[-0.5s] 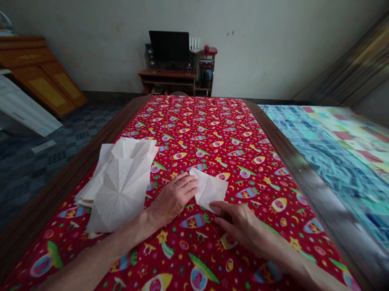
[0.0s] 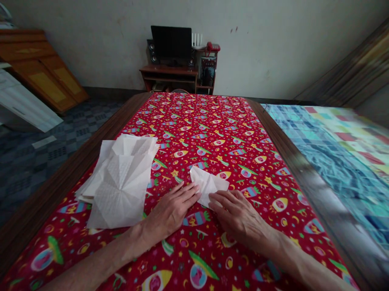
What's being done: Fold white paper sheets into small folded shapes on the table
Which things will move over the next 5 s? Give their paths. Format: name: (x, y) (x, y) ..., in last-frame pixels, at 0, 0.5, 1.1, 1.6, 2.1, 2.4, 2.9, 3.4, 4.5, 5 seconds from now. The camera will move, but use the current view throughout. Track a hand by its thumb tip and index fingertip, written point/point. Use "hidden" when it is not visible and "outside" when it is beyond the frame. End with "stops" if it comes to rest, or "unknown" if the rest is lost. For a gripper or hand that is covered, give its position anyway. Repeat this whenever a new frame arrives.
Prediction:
left hand: (186, 204)/(203, 195) (186, 203)/(202, 195) (189, 209)/(204, 199) (187, 212)/(202, 200) (186, 214)/(200, 202) (190, 213)/(203, 201) (188, 214)/(205, 198) (189, 213)/(206, 197) (185, 202)/(202, 199) (185, 209)/(205, 197)
right hand: (218, 215)/(209, 207) (214, 202)/(215, 209) (211, 191)/(214, 197) (211, 190)/(215, 195) (211, 190)/(214, 195) (211, 189)/(215, 194) (212, 190)/(214, 191) (216, 197)/(213, 198) stops

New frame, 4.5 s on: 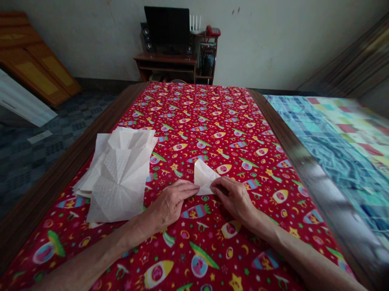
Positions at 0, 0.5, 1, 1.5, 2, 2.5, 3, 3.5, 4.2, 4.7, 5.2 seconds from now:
left hand: (185, 195)/(202, 192) (185, 202)/(206, 190) (184, 203)/(205, 191) (185, 203)/(206, 192) (184, 204)/(206, 191) (188, 204)/(205, 192) (188, 200)/(204, 195) (204, 182)/(211, 175) (201, 180)/(210, 164) (196, 178)/(199, 165) (197, 176)/(200, 162)
right hand: (215, 188)/(213, 190) (215, 188)/(212, 190) (214, 187)/(213, 192) (214, 188)/(214, 192) (214, 188)/(214, 192) (209, 216)/(201, 193) (225, 212)/(215, 200) (217, 191)/(222, 191) (220, 183)/(218, 181) (218, 173)/(214, 167) (218, 173)/(217, 171)

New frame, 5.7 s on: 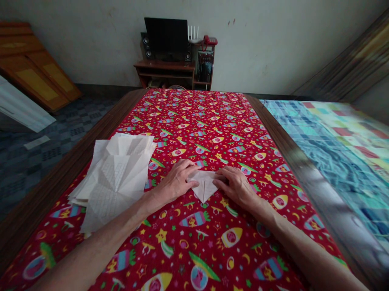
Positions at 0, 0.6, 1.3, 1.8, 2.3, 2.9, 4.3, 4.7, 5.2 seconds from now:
left hand: (197, 182)/(201, 169) (196, 179)/(201, 167) (190, 181)/(190, 183) (192, 198)/(204, 185) (193, 201)/(200, 185) (196, 182)/(195, 175) (195, 189)/(197, 188) (192, 188)/(191, 190) (190, 180)/(186, 184)
right hand: (215, 181)/(216, 179) (213, 179)/(214, 178) (218, 187)/(214, 187) (219, 193)/(210, 190) (224, 207)/(215, 186) (217, 184)/(217, 179) (218, 188)/(217, 191) (220, 189)/(218, 192) (218, 183)/(223, 188)

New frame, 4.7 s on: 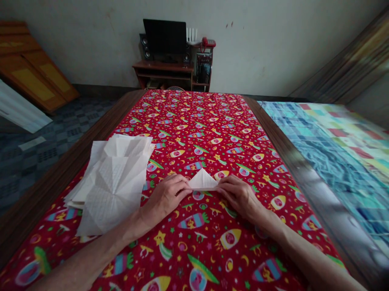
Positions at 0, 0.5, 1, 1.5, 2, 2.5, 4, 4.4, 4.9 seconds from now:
left hand: (191, 189)/(189, 192) (188, 181)/(184, 186) (195, 194)/(208, 187) (205, 208)/(210, 188) (193, 207)/(199, 188) (189, 194)/(193, 183) (199, 188)/(185, 163) (195, 184)/(200, 167) (187, 182)/(196, 179)
right hand: (219, 190)/(217, 194) (217, 184)/(222, 190) (217, 183)/(224, 190) (218, 193)/(207, 179) (221, 210)/(214, 189) (216, 193)/(207, 189) (210, 182)/(207, 180) (203, 185)/(203, 183) (210, 185)/(208, 186)

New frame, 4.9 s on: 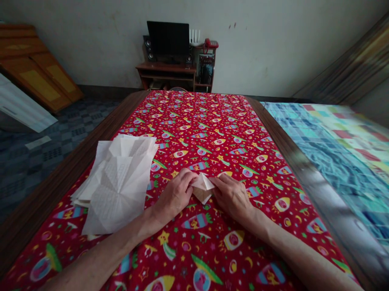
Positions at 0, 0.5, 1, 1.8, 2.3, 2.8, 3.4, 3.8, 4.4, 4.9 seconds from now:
left hand: (190, 183)/(199, 179) (193, 189)/(205, 179) (190, 189)/(205, 178) (197, 197)/(203, 191) (197, 197)/(201, 181) (193, 190)/(191, 193) (191, 186)/(189, 188) (193, 185)/(192, 183) (186, 199)/(201, 188) (177, 198)/(193, 188)
right hand: (213, 185)/(211, 187) (212, 191)/(210, 189) (212, 190)/(209, 191) (212, 197)/(205, 193) (210, 198)/(205, 195) (210, 189)/(210, 193) (208, 184)/(214, 188) (209, 183)/(212, 187) (213, 198)/(205, 191) (220, 197)/(213, 194)

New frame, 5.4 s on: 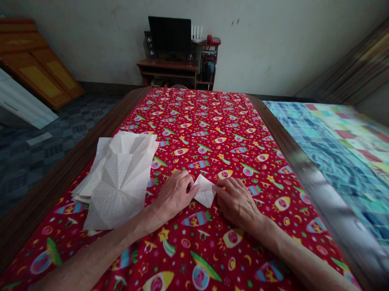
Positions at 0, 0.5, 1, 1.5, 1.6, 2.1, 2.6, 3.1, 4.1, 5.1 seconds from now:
small folded white paper: (204, 190) (203, 175) (200, 184) (200, 185) (200, 185) (199, 185) (199, 185) (198, 179) (198, 180) (201, 179)
left hand: (197, 184)/(191, 189) (197, 174)/(200, 177) (193, 181)/(197, 167) (193, 193)/(198, 191) (191, 196)/(199, 193) (188, 199)/(198, 197) (191, 194)/(196, 189) (188, 184)/(189, 187) (188, 182)/(190, 180) (183, 196)/(204, 183)
right hand: (217, 193)/(212, 191) (208, 183)/(204, 187) (211, 179)/(211, 174) (211, 187)/(207, 188) (212, 187)/(207, 189) (212, 193)/(205, 189) (210, 195)/(204, 192) (209, 185)/(206, 187) (207, 182)/(212, 186) (209, 180)/(212, 186)

